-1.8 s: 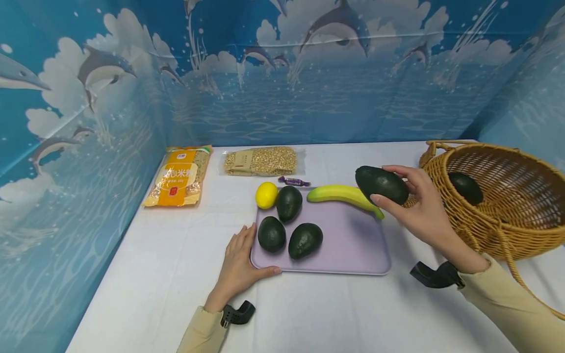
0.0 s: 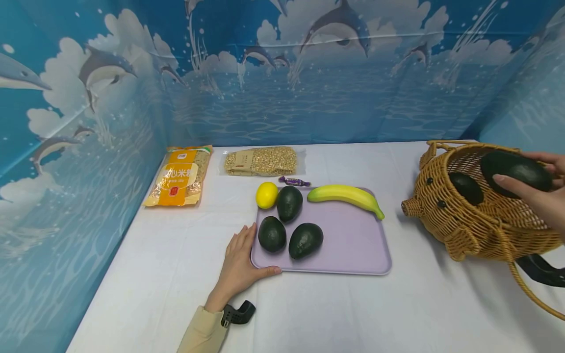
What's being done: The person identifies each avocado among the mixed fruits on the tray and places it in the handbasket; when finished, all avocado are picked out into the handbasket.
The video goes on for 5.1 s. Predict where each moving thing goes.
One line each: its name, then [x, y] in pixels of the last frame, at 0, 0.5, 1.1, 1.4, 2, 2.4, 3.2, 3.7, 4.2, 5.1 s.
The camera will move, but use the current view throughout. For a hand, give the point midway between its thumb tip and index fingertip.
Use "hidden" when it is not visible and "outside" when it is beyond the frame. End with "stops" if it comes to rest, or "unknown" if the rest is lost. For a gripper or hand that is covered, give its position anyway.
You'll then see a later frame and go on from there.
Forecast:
dark green avocado: [516, 174] [506, 210] stops
dark green avocado: [305, 240] [305, 240] [305, 240] [305, 240] [305, 240] [306, 240] [307, 243] [311, 242] [314, 236] [337, 210]
right hand: [524, 162] [507, 172] [393, 208] [352, 218] [319, 229] [311, 231] [311, 239] [316, 241] [321, 235] [349, 208]

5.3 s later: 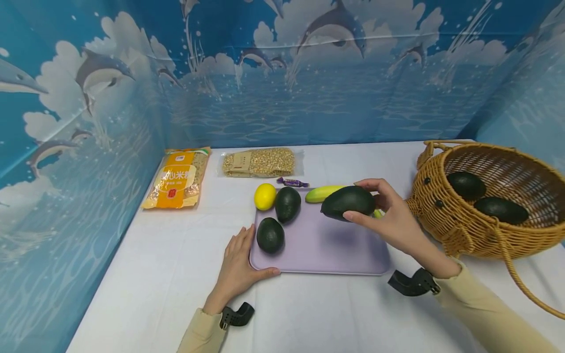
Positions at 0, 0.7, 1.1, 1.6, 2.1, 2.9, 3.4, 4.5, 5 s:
dark green avocado: [348, 203] [435, 170] [490, 164] [512, 170] [507, 171] [473, 191] stops
right hand: [361, 200] [454, 166] [509, 157] [530, 157] [522, 160] [446, 192] [367, 198] [293, 191] [289, 195]

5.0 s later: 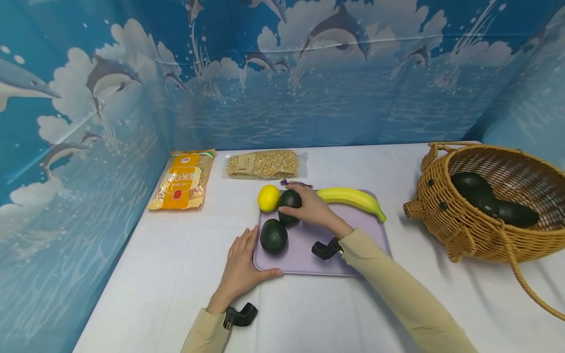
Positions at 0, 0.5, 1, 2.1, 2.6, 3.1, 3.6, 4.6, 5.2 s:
dark green avocado: [290, 208] [293, 209] [296, 211] [325, 190] [368, 180] [437, 167] [496, 164] hidden hidden
right hand: [292, 196] [295, 202] [299, 205] [333, 182] [379, 171] [450, 157] [510, 154] [530, 158] [454, 188]

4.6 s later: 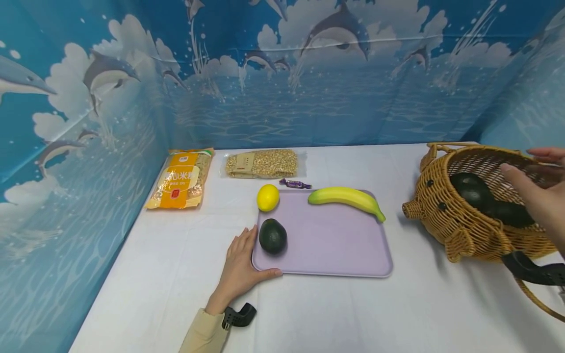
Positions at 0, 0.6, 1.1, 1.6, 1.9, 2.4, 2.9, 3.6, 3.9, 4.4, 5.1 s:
dark green avocado: [273, 236] [273, 236] [273, 236] [273, 236] [273, 236] [273, 236] [273, 234] [272, 233] [274, 234] [282, 231] [304, 217]
right hand: [528, 159] [454, 189] [374, 216] [317, 223] [300, 222] [284, 225] [277, 226] [278, 232] [279, 235] [286, 231] [307, 217]

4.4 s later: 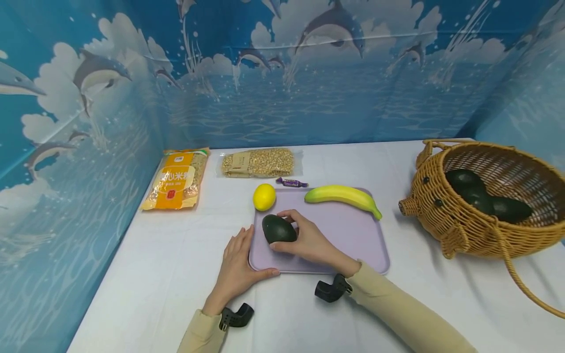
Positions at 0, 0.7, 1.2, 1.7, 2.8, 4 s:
dark green avocado: [279, 230] [301, 216] [339, 199] [392, 177] [493, 159] [499, 159]
right hand: [282, 231] [303, 216] [342, 198] [395, 176] [502, 158] [506, 146]

